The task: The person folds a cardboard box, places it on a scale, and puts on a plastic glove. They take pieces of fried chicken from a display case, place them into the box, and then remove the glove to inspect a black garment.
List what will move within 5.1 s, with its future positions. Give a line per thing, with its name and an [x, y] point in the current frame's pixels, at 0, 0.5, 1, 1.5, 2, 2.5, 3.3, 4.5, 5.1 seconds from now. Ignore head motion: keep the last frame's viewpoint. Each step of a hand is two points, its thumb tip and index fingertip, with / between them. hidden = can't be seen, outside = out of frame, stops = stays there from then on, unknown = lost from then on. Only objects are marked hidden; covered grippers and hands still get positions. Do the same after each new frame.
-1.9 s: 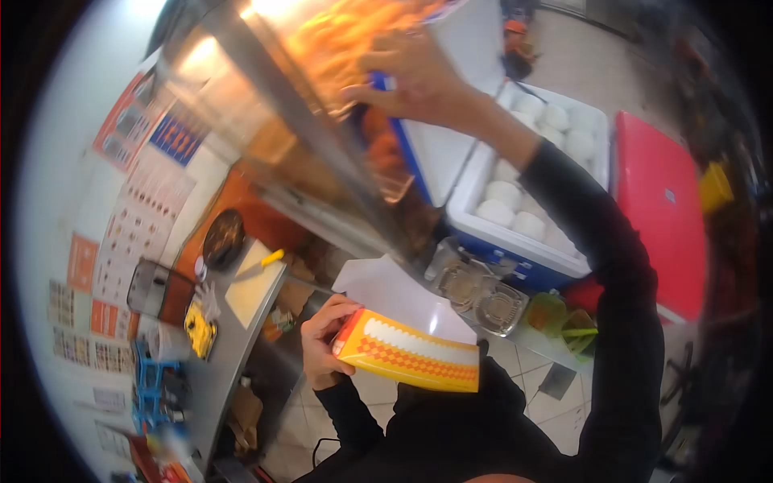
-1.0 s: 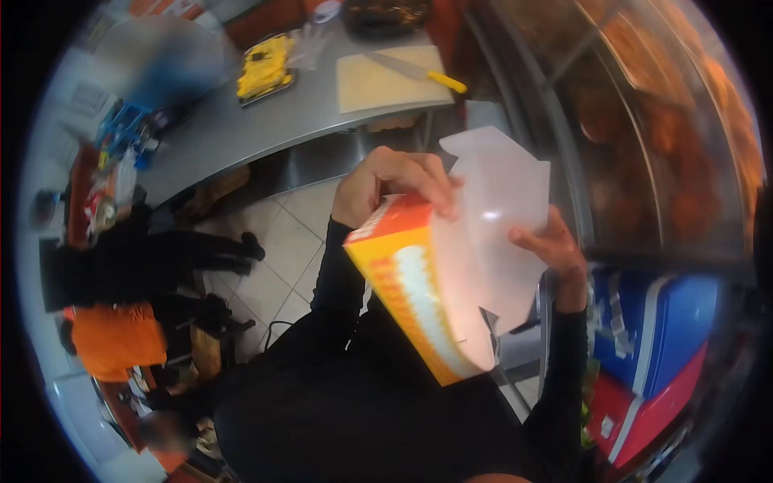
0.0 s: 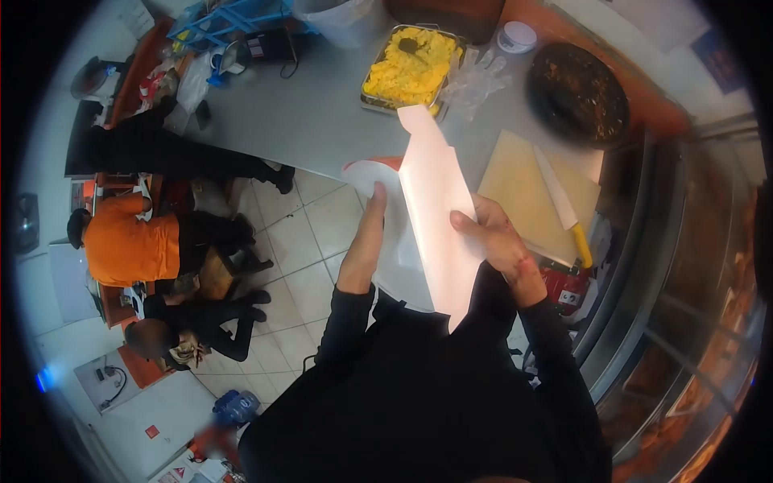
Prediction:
yellow and white cardboard takeaway box: [417, 223] [376, 135] [328, 124] [329, 121] [329, 121] [329, 121] [329, 121] [321, 145] [425, 131]
small white kitchen scale: [517, 37] [517, 37] [517, 37] [517, 37] [517, 37] [517, 37] [517, 37] [477, 90] [457, 132]
clear plastic glove: [475, 81] [475, 81] [480, 79] [438, 78] [438, 92] [422, 114] [490, 110] [494, 97] [462, 181]
left hand: [378, 175]/[407, 172] [339, 135]/[339, 120] [302, 133]/[297, 133] [408, 85]/[407, 83] [407, 96]/[406, 90] [393, 78]/[400, 73] [462, 111]/[461, 110] [290, 144]/[287, 143] [394, 105]/[391, 95]
right hand: [452, 213]/[442, 199] [397, 95]/[395, 78] [464, 105]/[466, 97] [434, 94]/[436, 97] [422, 101]/[424, 100] [406, 105]/[409, 90] [520, 100]/[510, 91] [471, 95]/[484, 71] [442, 165]/[461, 142]

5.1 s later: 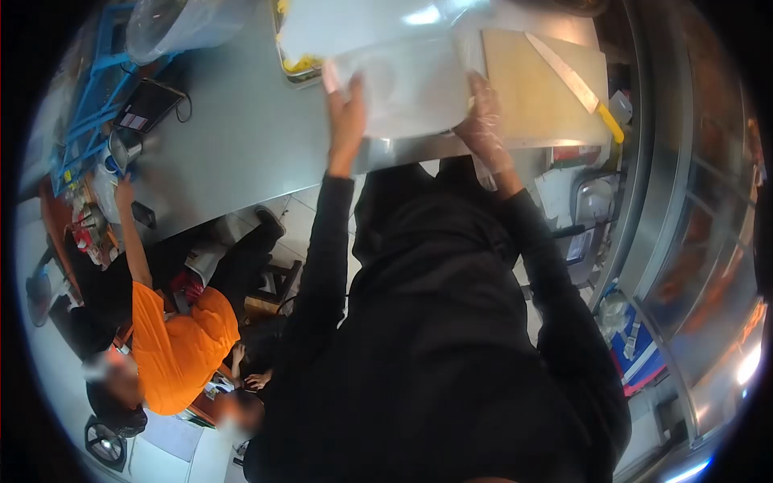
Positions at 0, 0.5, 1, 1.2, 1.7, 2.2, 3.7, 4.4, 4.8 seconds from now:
yellow and white cardboard takeaway box: [396, 72] [441, 55] [448, 53] [447, 59] [438, 63] [435, 64] [573, 119] stops
small white kitchen scale: [441, 61] [445, 116] stops
clear plastic glove: [482, 118] [481, 150] [484, 146] [481, 155] [512, 172] [516, 178] [685, 346] [737, 263] [739, 250]
left hand: [354, 73]/[335, 60] [390, 49]/[396, 53] [400, 53]/[400, 53] [398, 63]/[394, 62] [400, 73]/[383, 75] [395, 71]/[375, 78] [585, 173]/[579, 166] [598, 182]/[590, 175] [586, 173]/[577, 165]
right hand: [447, 108]/[458, 73] [453, 130]/[467, 126] [455, 133]/[474, 130] [452, 144]/[471, 131] [487, 156]/[495, 145] [495, 159]/[500, 150] [699, 350]/[686, 368] [741, 257]/[744, 251] [739, 244]/[743, 242]

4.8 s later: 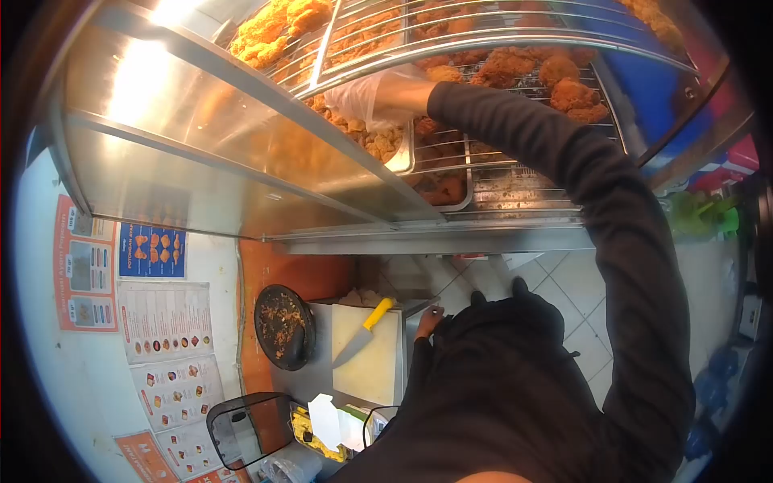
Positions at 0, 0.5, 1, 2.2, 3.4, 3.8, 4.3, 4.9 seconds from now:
clear plastic glove: [368, 99] [363, 106] [376, 103] [374, 86] [364, 119] hidden hidden hidden
left hand: [443, 304]/[441, 307] [444, 305]/[443, 307] [444, 300]/[443, 303] [438, 310]/[438, 311] [442, 312]/[442, 312] [440, 307]/[442, 308] [434, 312]/[437, 311] [436, 338]/[438, 339]
right hand: [357, 116]/[348, 106] [359, 125]/[353, 122] [368, 114]/[363, 111] [372, 86]/[379, 84] [339, 143]/[329, 134] [338, 153]/[330, 145] [330, 153]/[321, 146] [340, 93]/[337, 86]

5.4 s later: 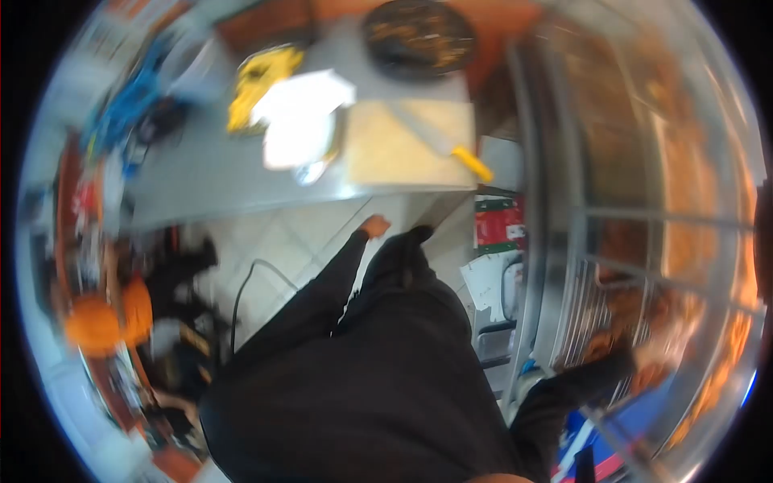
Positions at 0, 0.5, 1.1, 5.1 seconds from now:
clear plastic glove: [668, 332] [508, 275] [310, 131] hidden
handful of fried chicken bites: hidden [524, 252] [315, 144] [314, 142]
left hand: [387, 230]/[384, 227] [278, 201]/[281, 205] [273, 136]/[268, 130] [307, 255]/[306, 261]
right hand: [673, 310]/[686, 300] [505, 245]/[522, 212] [290, 147]/[298, 141] unknown

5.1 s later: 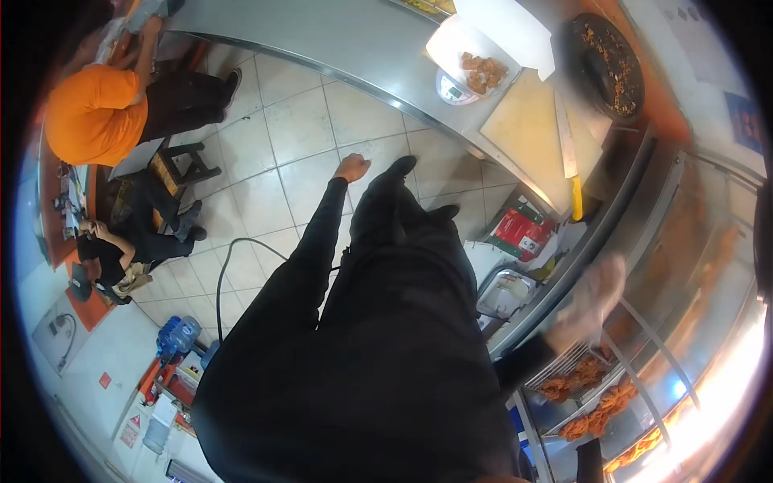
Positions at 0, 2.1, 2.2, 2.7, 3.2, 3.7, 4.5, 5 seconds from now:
yellow and white cardboard takeaway box: [483, 48] [483, 48] [483, 48] [493, 42] [482, 47] [470, 46] [494, 37] [494, 37]
clear plastic glove: hidden hidden [614, 408] [596, 411] [587, 409] [579, 403] [547, 326] [513, 365]
sliding glass display door: hidden hidden hidden [670, 301] [670, 301] [670, 301] [670, 301] [702, 305]
left hand: [371, 159]/[362, 164] outside [407, 2]/outside [455, 22]/[448, 23] [440, 24]/[427, 26] [438, 32]/[422, 27] [584, 174]/[564, 172] [622, 382]/[623, 377]

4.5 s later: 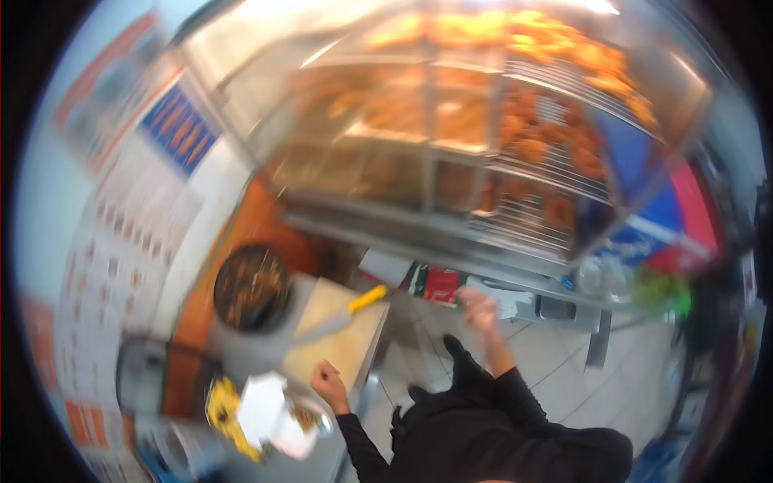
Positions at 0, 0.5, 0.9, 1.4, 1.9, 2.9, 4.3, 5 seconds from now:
clear plastic glove: [478, 309] [537, 311] [559, 288] [553, 281] [546, 271] [529, 271] [371, 482] [282, 462]
sliding glass display door: [386, 121] [367, 91] [362, 89] [356, 93] [435, 109] [521, 127] hidden hidden
left hand: [323, 359]/[332, 374] [487, 202]/[483, 196] [511, 163]/[489, 147] [517, 160]/[494, 147] [543, 181]/[537, 164] [555, 132]/[513, 105] outside [290, 474]/[275, 468]
right hand: [472, 291]/[466, 288] [532, 284]/[527, 290] [552, 265]/[547, 269] [544, 263]/[538, 265] [534, 247]/[531, 248] [511, 247]/[508, 257] [366, 480]/[362, 478] [268, 458]/[270, 454]

